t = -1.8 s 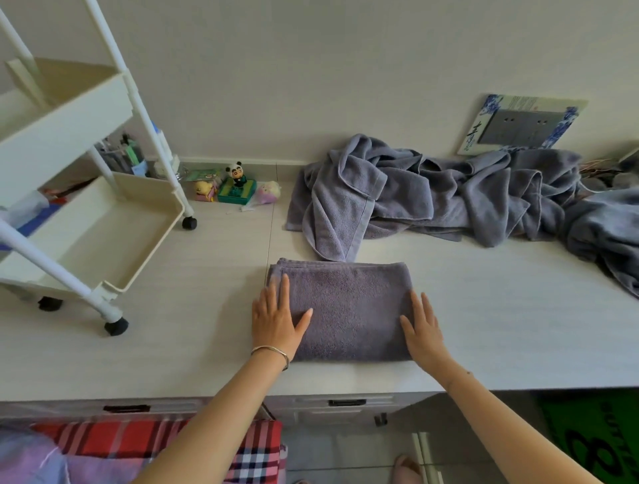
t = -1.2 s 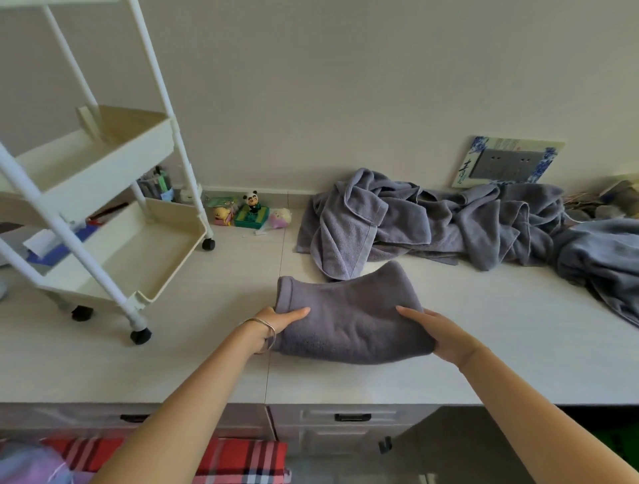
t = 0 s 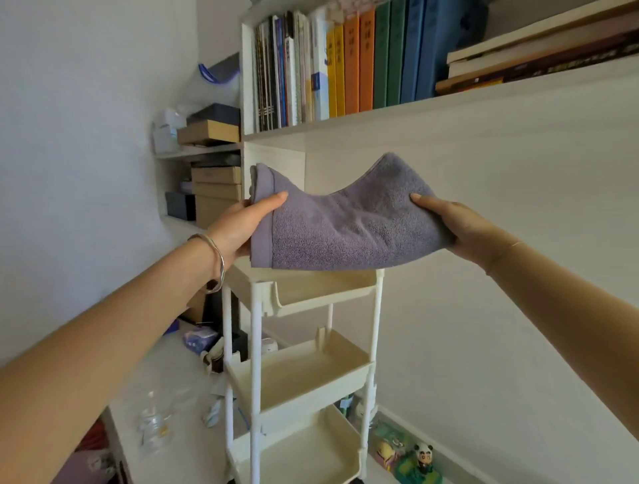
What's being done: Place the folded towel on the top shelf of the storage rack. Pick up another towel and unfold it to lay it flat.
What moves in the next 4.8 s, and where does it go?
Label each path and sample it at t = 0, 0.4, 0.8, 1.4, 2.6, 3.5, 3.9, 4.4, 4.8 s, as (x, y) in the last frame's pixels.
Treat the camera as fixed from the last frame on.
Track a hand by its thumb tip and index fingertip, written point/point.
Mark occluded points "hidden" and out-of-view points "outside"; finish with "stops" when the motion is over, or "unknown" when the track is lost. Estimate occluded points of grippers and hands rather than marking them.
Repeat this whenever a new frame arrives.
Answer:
gray-purple towel: (347, 226) (309, 244) (302, 259) (302, 260) (330, 272) hidden hidden hidden hidden
left hand: (287, 193)/(285, 201) (263, 225)/(235, 206) (255, 247)/(236, 233) (322, 315)/(291, 286) outside unknown
right hand: (408, 195)/(403, 206) (352, 215)/(350, 218) (342, 239)/(349, 231) (331, 260)/(326, 270) outside unknown

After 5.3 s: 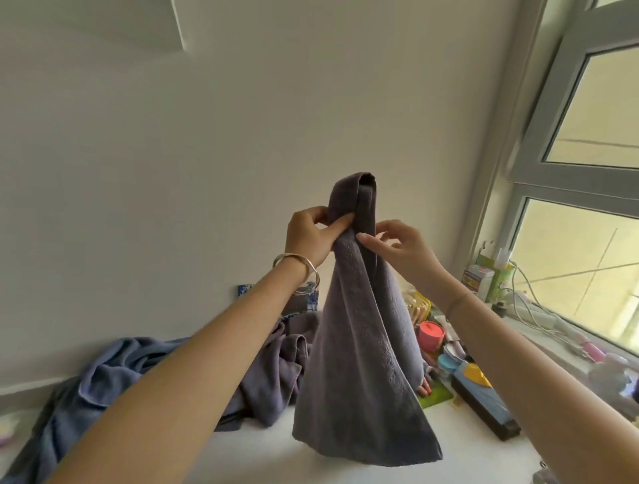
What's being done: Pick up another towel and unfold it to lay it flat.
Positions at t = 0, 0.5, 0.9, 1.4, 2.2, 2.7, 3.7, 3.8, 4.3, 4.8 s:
gray-purple towel: (361, 344) (294, 309) (200, 394) outside outside outside (343, 462) (349, 475) outside outside
left hand: (350, 211)/(342, 216) (235, 168)/(246, 184) (134, 259)/(151, 275) (129, 418)/(123, 403) outside (275, 459)/(275, 446) (328, 372)/(320, 366) (332, 380)/(325, 367) (377, 414)/(367, 392) (314, 412)/(305, 404)
right hand: (359, 235)/(362, 237) (327, 161)/(327, 176) (213, 217)/(221, 226) (199, 389)/(198, 393) outside/(282, 483) outside (392, 355)/(389, 348) (399, 368)/(398, 362) (424, 382)/(426, 387) (371, 390)/(373, 384)

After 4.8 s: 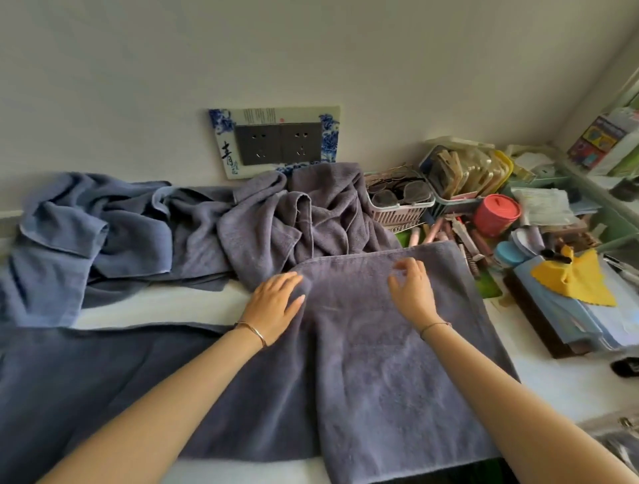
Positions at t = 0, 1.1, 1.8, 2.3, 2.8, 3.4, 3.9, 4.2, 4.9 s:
gray-purple towel: (280, 379) (275, 365) (267, 363) (145, 368) (103, 387) (171, 381) stops
left hand: (304, 294)/(299, 279) (31, 370)/(6, 361) (12, 444)/(17, 425) outside outside outside outside outside (139, 440)/(192, 372)
right hand: (390, 276)/(394, 268) (112, 338)/(124, 313) (24, 339)/(18, 357) outside outside outside outside (74, 406)/(112, 363) (225, 386)/(237, 353)

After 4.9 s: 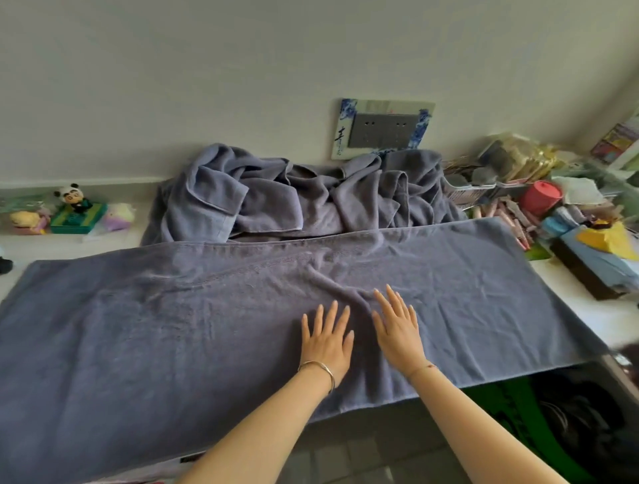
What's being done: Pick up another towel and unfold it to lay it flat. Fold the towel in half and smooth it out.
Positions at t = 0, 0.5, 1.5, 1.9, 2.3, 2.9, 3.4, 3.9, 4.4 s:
gray-purple towel: (265, 324) (265, 324) (315, 322) (263, 331) (236, 336) (264, 334) (271, 335) (267, 344) (275, 337)
left hand: (355, 330)/(347, 301) (409, 313)/(396, 287) (434, 302)/(418, 283) (331, 274)/(341, 270) (298, 320)/(287, 321) (347, 320)/(340, 331) (326, 310)/(322, 315) (309, 329)/(285, 312) (344, 331)/(335, 345)
right hand: (375, 311)/(375, 289) (466, 305)/(461, 284) (515, 268)/(506, 255) (383, 245)/(367, 221) (399, 273)/(412, 258) (444, 274)/(452, 269) (379, 248)/(377, 235) (347, 267)/(346, 257) (340, 258)/(341, 258)

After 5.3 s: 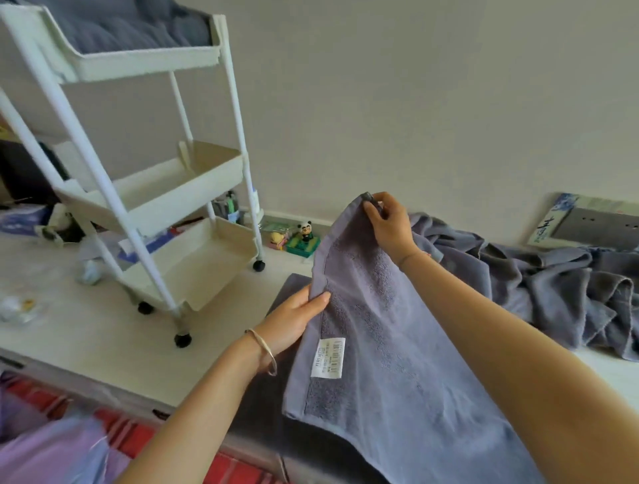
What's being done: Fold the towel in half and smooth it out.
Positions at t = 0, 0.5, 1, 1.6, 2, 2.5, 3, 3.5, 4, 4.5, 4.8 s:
gray-purple towel: (389, 364) (357, 361) (345, 350) (341, 347) (360, 368) stops
left hand: (330, 294)/(343, 286) (267, 344)/(261, 354) (259, 335)/(255, 340) (247, 329)/(237, 338) (303, 355)/(305, 348) (319, 350)/(306, 344) (426, 387)/(417, 358) (417, 350)/(405, 327) (432, 367)/(422, 347) (454, 420)/(440, 392) (444, 421)/(432, 380)
right hand: (366, 202)/(365, 204) (319, 285)/(326, 277) (322, 266)/(324, 267) (314, 275)/(317, 270) (324, 326)/(326, 311) (462, 388)/(473, 366) (478, 384)/(487, 362) (431, 336)/(433, 317) (496, 364)/(504, 347) (528, 467)/(540, 444) (510, 390)/(518, 391)

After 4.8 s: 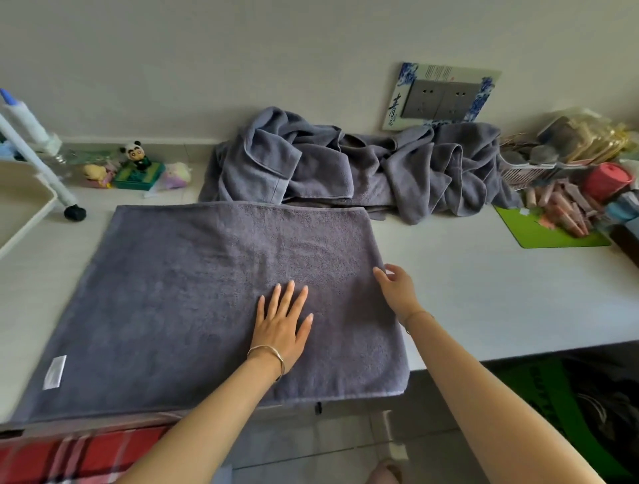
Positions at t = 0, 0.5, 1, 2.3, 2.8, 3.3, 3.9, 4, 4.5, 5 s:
gray-purple towel: (230, 299) (317, 297) (328, 297) (258, 307) (254, 294) (250, 300) (240, 303) stops
left hand: (309, 317)/(302, 283) (346, 288)/(336, 263) (339, 264)/(329, 244) (196, 222)/(197, 232) (185, 224)/(179, 228) (180, 253)/(173, 259) (173, 319)/(164, 324) (170, 337)/(159, 343) (189, 327)/(182, 302) (224, 353)/(219, 321)
right hand: (374, 268)/(383, 267) (455, 249)/(452, 252) (447, 262)/(442, 263) (298, 221)/(306, 228) (296, 222)/(311, 221) (292, 230)/(306, 233) (294, 253)/(312, 257) (299, 261)/(316, 268) (256, 291)/(265, 268) (292, 320)/(302, 289)

